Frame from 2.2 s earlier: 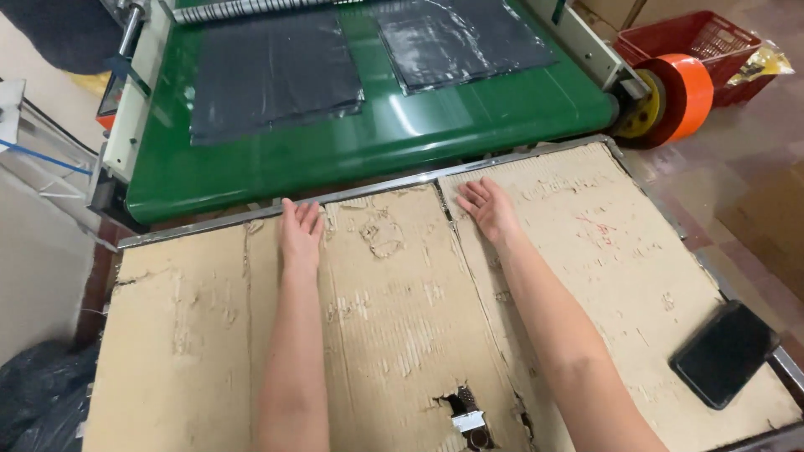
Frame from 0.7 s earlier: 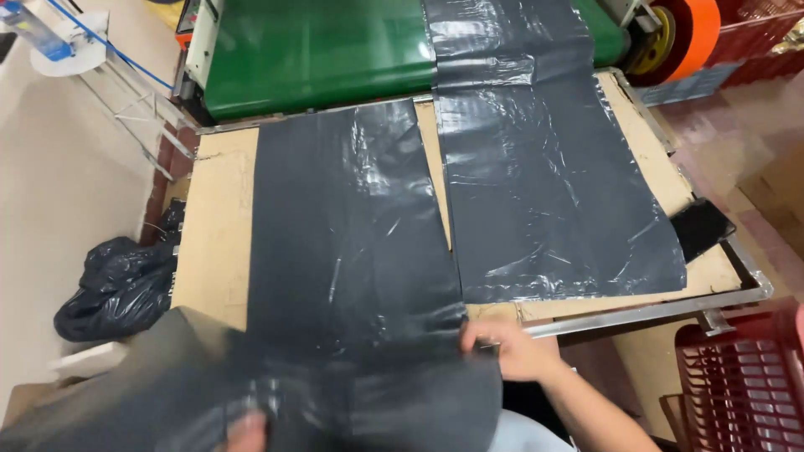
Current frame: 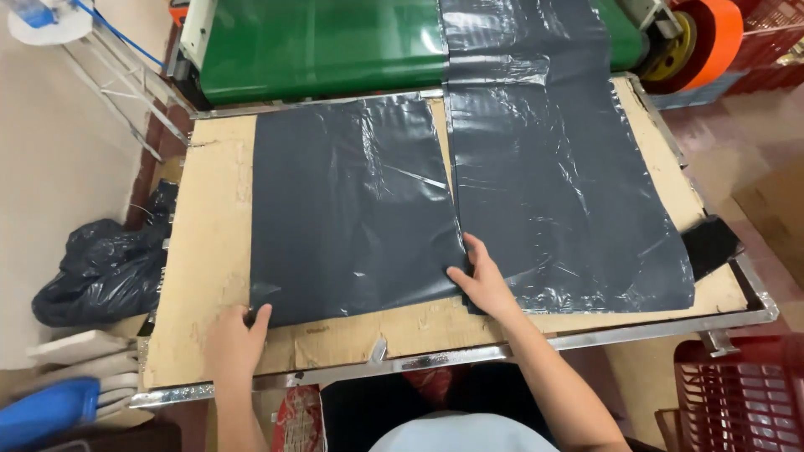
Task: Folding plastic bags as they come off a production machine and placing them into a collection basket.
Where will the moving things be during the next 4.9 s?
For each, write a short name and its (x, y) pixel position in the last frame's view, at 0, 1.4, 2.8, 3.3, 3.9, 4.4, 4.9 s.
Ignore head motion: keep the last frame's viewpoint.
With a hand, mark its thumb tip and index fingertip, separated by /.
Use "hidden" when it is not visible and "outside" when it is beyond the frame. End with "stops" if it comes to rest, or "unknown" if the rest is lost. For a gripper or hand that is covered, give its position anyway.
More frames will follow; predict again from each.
dark gray plastic bag: (352, 211) (373, 265) (363, 276) (358, 286) (394, 277) (317, 290) (298, 280)
dark gray plastic bag: (553, 169) (553, 169) (553, 169) (553, 169) (553, 169) (566, 185) (558, 172)
left hand: (269, 303)/(254, 321) (228, 213)/(275, 211) (339, 299)/(310, 258) (350, 388)/(346, 384) (326, 264)/(323, 277) (272, 271)/(252, 266) (474, 262)/(499, 233)
right hand: (451, 271)/(466, 236) (430, 219)/(433, 214) (390, 234)/(405, 196) (350, 393)/(337, 348) (447, 289)/(424, 303) (477, 316)/(502, 267) (506, 265)/(516, 269)

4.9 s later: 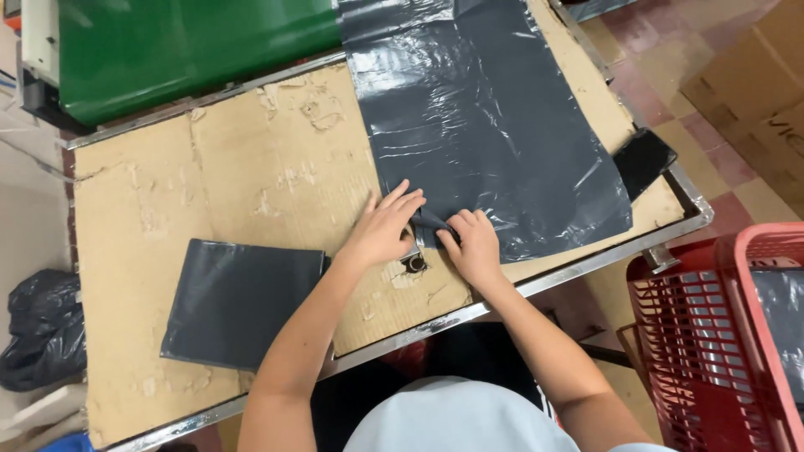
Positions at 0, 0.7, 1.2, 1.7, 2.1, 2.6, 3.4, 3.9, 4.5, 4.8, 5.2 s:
dark gray plastic bag: (477, 119) (486, 195) (466, 180) (425, 176) (425, 175) (424, 175) (437, 206) (447, 196) (509, 215) (515, 207) (535, 209)
left hand: (403, 238)/(424, 201) (454, 328)/(491, 335) (308, 154)/(311, 135) (335, 152)/(315, 145) (349, 160)/(324, 131) (392, 192)/(383, 155) (335, 224)/(333, 198) (403, 289)/(391, 284) (453, 146)/(459, 190) (462, 173)/(441, 181) (480, 175)/(471, 172)
right hand: (438, 232)/(449, 234) (559, 260)/(581, 249) (618, 139)/(647, 153) (497, 87)/(506, 87) (482, 79)/(508, 67) (451, 35)/(459, 31) (556, 196)/(547, 189) (482, 259)/(476, 219) (532, 261)/(514, 267) (559, 236)/(541, 240) (548, 247)/(543, 241)

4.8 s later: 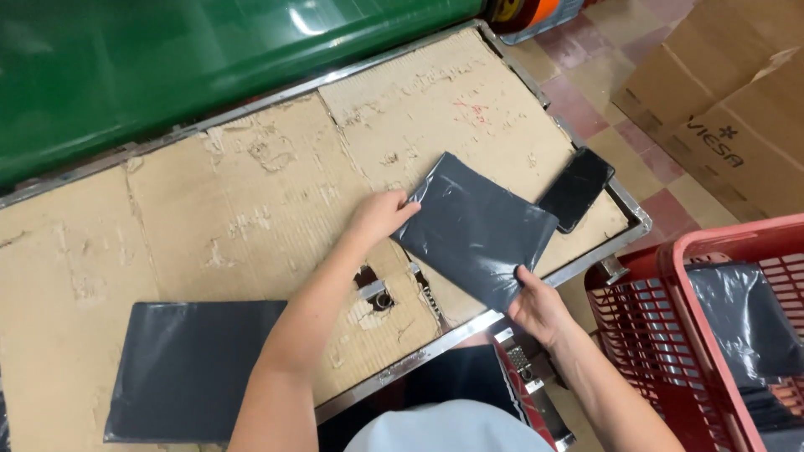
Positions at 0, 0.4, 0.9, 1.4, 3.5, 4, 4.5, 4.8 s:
dark gray plastic bag: (475, 231) (482, 245) (216, 371) (181, 396) (714, 317) (730, 326) (730, 320) outside
left hand: (418, 207)/(398, 217) (435, 211)/(427, 210) (139, 396)/(101, 413) (127, 372)/(110, 382) unknown
right hand: (519, 262)/(502, 267) (510, 274)/(504, 267) (326, 337)/(320, 315) (255, 370)/(264, 331) (716, 337)/(720, 345) (744, 353)/(737, 365) (749, 355)/(752, 399) (669, 285)/(677, 280)

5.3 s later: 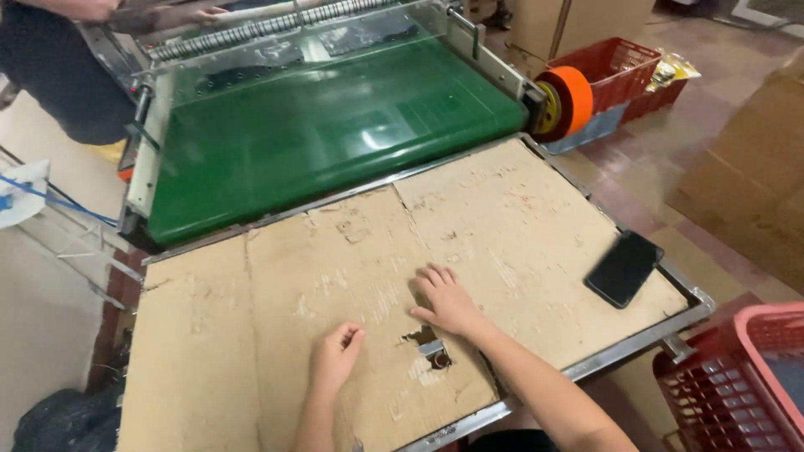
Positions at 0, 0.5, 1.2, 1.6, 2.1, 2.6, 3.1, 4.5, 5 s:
dark gray plastic bag: hidden hidden (216, 22) (216, 22) (216, 22) (216, 22) (204, 145) (203, 437) (170, 359)
dark gray plastic bag: hidden hidden (338, 8) (338, 8) (338, 8) (338, 8) (393, 108) (461, 230) (461, 230)
left hand: (360, 333)/(361, 337) (359, 332)/(361, 333) (361, 336)/(362, 337) (350, 311)/(352, 311) (284, 241)/(286, 245) (250, 214)/(268, 219) (248, 264)/(257, 278) outside (211, 416)/outside
right hand: (411, 311)/(411, 280) (407, 301)/(408, 273) (408, 305)/(408, 278) (412, 278)/(415, 263) (428, 203)/(429, 202) (426, 163)/(425, 175) (442, 191)/(447, 183) (420, 405)/(427, 403) (389, 313)/(400, 284)

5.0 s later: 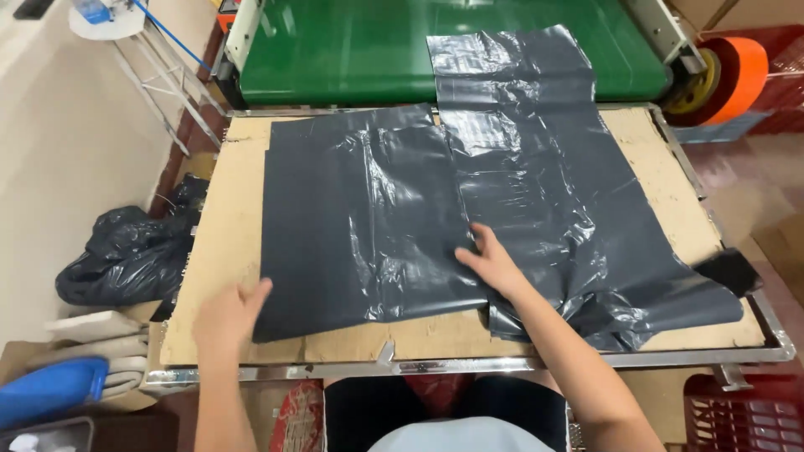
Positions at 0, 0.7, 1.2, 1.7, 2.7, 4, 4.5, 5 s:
dark gray plastic bag: (367, 223) (355, 204) (356, 233) (359, 241) (359, 296) (371, 290) (358, 310) (371, 286)
left hand: (276, 281)/(251, 305) (275, 292)/(262, 292) (333, 269)/(316, 251) (377, 225)/(375, 220) (272, 253)/(246, 249) (272, 379)/(292, 360) (335, 405)/(329, 406) (308, 291)/(305, 291)
right hand: (457, 250)/(474, 226) (462, 265)/(471, 231) (451, 225)/(456, 190) (401, 159)/(416, 124) (456, 303)/(455, 285) (339, 375)/(340, 321) (365, 394)/(345, 368) (423, 298)/(418, 315)

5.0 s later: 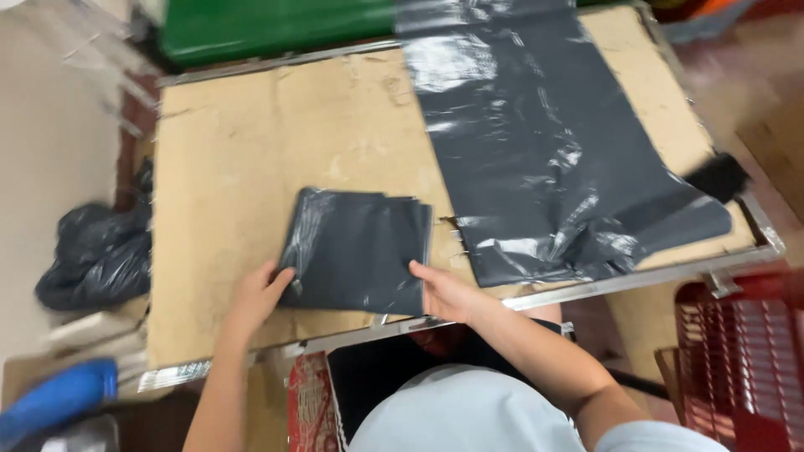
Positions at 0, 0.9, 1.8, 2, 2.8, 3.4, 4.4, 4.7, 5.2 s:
dark gray plastic bag: (358, 251) (279, 272) stops
dark gray plastic bag: (540, 144) (544, 135) (589, 284) (493, 191) (481, 180) (499, 190) (529, 201) (565, 233) (591, 216)
left hand: (289, 271)/(288, 271) (471, 264)/(495, 249) (457, 303)/(456, 311) (389, 180)/(390, 165) (432, 163)/(421, 141) (456, 190)/(455, 153) (488, 290)/(469, 286) (549, 220)/(545, 236) (551, 175)/(517, 178)
right hand: (409, 260)/(406, 277) (689, 196)/(711, 181) outside/(795, 234) (652, 126)/(655, 100) (556, 93)/(588, 84) (602, 106)/(611, 97) (518, 291)/(508, 244) (578, 295)/(552, 282) (627, 259)/(604, 259)

